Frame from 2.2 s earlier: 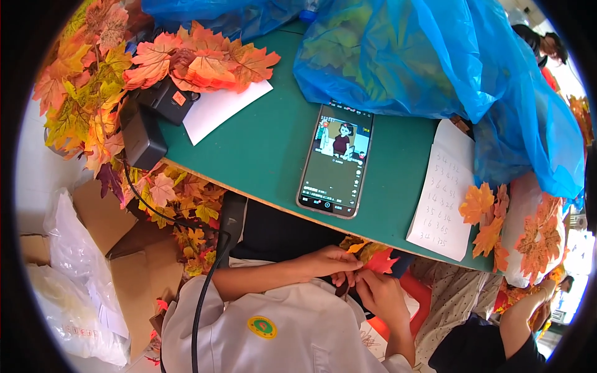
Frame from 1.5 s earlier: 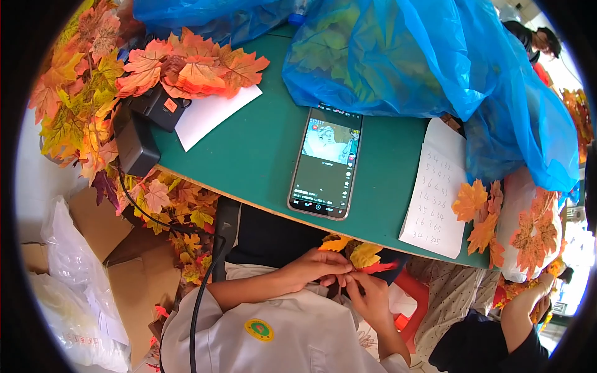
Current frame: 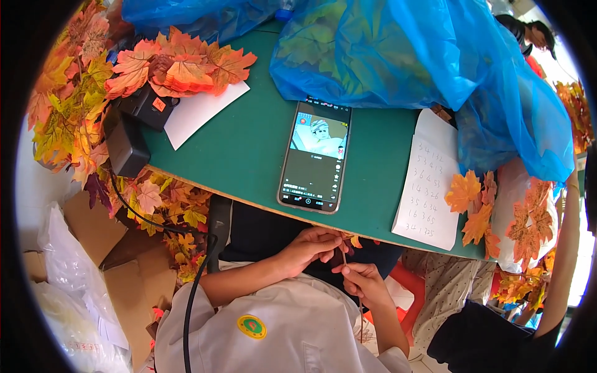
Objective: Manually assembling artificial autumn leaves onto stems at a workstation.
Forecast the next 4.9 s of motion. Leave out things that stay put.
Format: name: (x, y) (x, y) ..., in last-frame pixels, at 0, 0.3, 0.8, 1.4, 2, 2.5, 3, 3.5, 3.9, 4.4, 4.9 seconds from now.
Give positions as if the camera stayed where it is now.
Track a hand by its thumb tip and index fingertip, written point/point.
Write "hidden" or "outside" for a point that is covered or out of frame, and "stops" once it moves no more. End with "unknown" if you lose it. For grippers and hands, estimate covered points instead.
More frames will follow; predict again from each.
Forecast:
brown garland stem with leaves: (343, 258) (347, 258) (346, 258) (347, 259) (347, 259) (341, 256) (334, 274) (272, 264) (254, 271) (251, 269) (268, 282)
left hand: (340, 238)/(349, 239) (341, 237)/(352, 236) (339, 236)/(352, 235) (342, 240)/(352, 237) (342, 239)/(352, 237) (337, 239)/(349, 234) (336, 248)/(342, 252) (260, 218)/(268, 216) (246, 215)/(253, 221) (252, 214)/(260, 226) (254, 232)/(272, 228)
right hand: (346, 269)/(335, 271) (350, 267)/(339, 271) (351, 266)/(340, 273) (351, 266)/(340, 274) (352, 266)/(342, 273) (346, 265)/(335, 270) (337, 287)/(326, 290) (342, 275)/(331, 269) (343, 267)/(330, 264) stops

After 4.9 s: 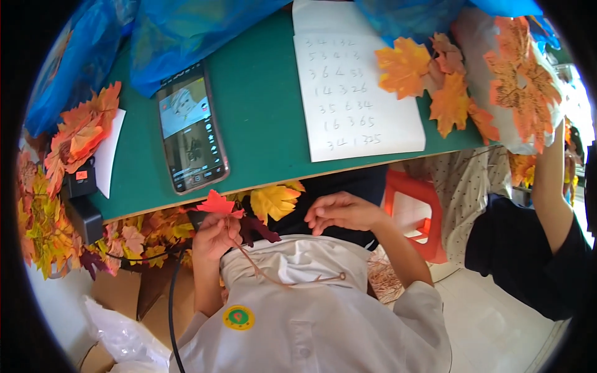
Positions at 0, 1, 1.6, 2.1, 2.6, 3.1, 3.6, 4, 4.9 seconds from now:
brown garland stem with leaves: (252, 261) (296, 204) (309, 190) (307, 189) (310, 197) (294, 222) (288, 224) (282, 225) (288, 221)
left hand: (216, 220)/(230, 209) (243, 189)/(252, 185) (250, 178)/(258, 172) (246, 175)/(253, 169) (243, 174)/(249, 168) (250, 188)/(257, 182) (255, 182)/(262, 180) (260, 186)/(267, 185) (266, 195)/(269, 190)
right hand: (321, 212)/(311, 218) (342, 197)/(323, 213) (341, 194)/(324, 190) (337, 200)/(320, 193) (335, 248)/(315, 225) (350, 269)/(343, 265) (406, 212)/(389, 189) outside outside

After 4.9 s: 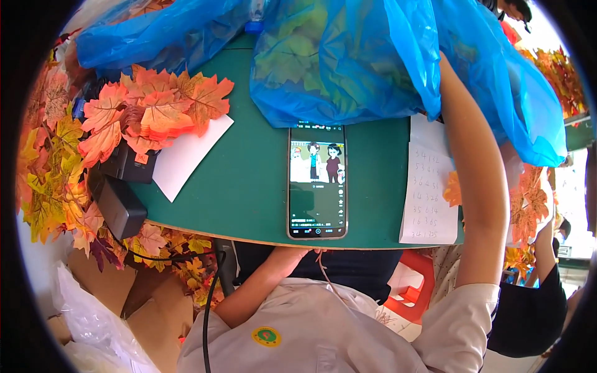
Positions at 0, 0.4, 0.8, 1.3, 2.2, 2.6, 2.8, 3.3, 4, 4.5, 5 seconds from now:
yellow-green leaf sprig: hidden hidden hidden hidden hidden hidden outside outside outside (409, 8) (460, 12)
left hand: (309, 246)/(311, 242) (310, 243)/(313, 238) (304, 243)/(308, 237) (309, 243)/(311, 238) (303, 240)/(306, 233) (303, 235)/(304, 228) (302, 236)/(305, 229) (304, 237)/(307, 230) (305, 238)/(310, 232) (305, 237)/(309, 231) (309, 239)/(313, 236)
right hand: (350, 64)/(345, 53) (351, 31)/(348, 23) (378, 16)/(375, 8) outside outside outside outside outside outside outside unknown

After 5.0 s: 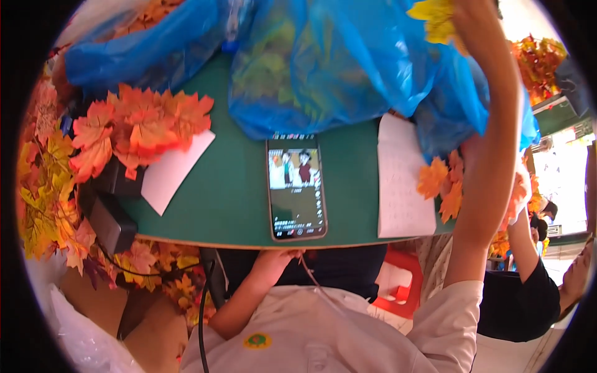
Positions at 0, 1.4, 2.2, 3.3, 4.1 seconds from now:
brown garland stem with leaves: (310, 273) (315, 284) (331, 286) (331, 285) (340, 279)
yellow-green leaf sprig: (435, 19) (359, 281) (365, 278) (372, 277) (378, 271)
left hand: (298, 244)/(302, 241) (312, 253)/(316, 247) (343, 258)/(341, 252) (345, 261)/(345, 253) (350, 266)/(351, 257)
right hand: outside (357, 272)/(359, 265) (355, 265)/(354, 258) (352, 269)/(354, 264) (359, 267)/(363, 262)

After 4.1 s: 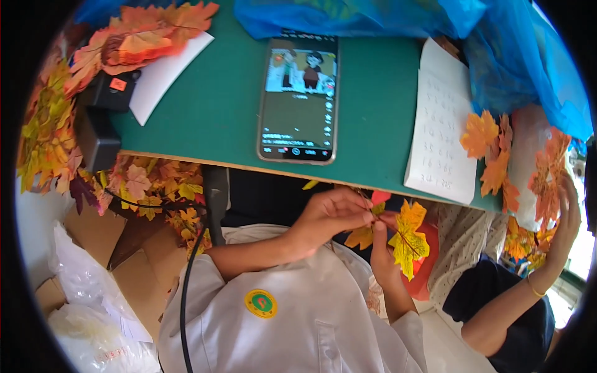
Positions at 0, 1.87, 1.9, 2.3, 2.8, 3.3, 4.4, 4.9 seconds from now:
brown garland stem with leaves: (350, 233) (350, 231) (350, 231) (350, 231) (337, 232) (340, 238) (342, 225) (344, 219)
yellow-green leaf sprig: (396, 235) (384, 244) (384, 244) (375, 240) (367, 229) (373, 223) (341, 202) (330, 195)
left hand: (365, 219)/(369, 209) (363, 219)/(364, 214) (363, 220)/(364, 215) (360, 221)/(362, 217) (355, 215)/(362, 203) (352, 223)/(362, 219) (349, 213)/(351, 201) (346, 205)/(346, 190)
right hand: (376, 224)/(382, 219) (373, 227)/(379, 223) (374, 227)/(379, 223) (369, 228)/(376, 225) (379, 220)/(383, 211) (381, 207)/(382, 199) (354, 237)/(359, 226) (355, 230)/(359, 232)

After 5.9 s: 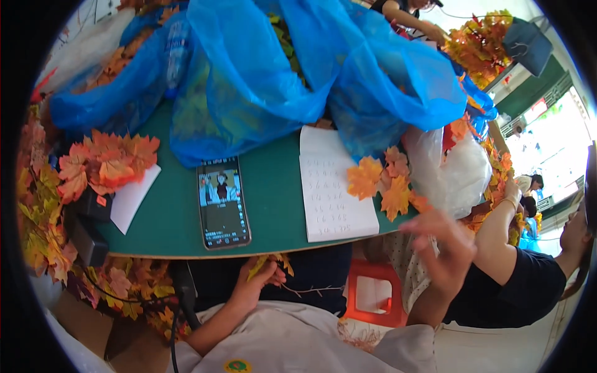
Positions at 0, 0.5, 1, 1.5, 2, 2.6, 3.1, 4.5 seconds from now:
brown garland stem with leaves: (297, 291) (292, 296) (293, 299) (291, 303) (291, 300) (292, 298) (284, 291) (288, 286)
yellow-green leaf sprig: (261, 266) (263, 265) (265, 269) (265, 269) (268, 265) (263, 268) (265, 281) (287, 270)
orange leaf sprig: hidden hidden hidden (350, 72) (401, 17) (325, 220) (295, 277) (317, 279)
pale orange leaf sprig: hidden hidden hidden (387, 44) (396, 60) (385, 60) stops
left hand: (274, 263)/(277, 261) (274, 265)/(275, 263) (279, 268)/(279, 265) (280, 272)/(280, 268) (279, 268)/(281, 264) (275, 268)/(279, 266) (288, 279)/(291, 269) (294, 273)/(300, 276)
right hand: (418, 240)/(417, 228) (380, 74)/(382, 69) (378, 69)/(379, 63) (391, 75)/(396, 69) (424, 25)/(438, 15) (358, 240)/(355, 198) (297, 289)/(300, 279) (306, 282)/(305, 276)

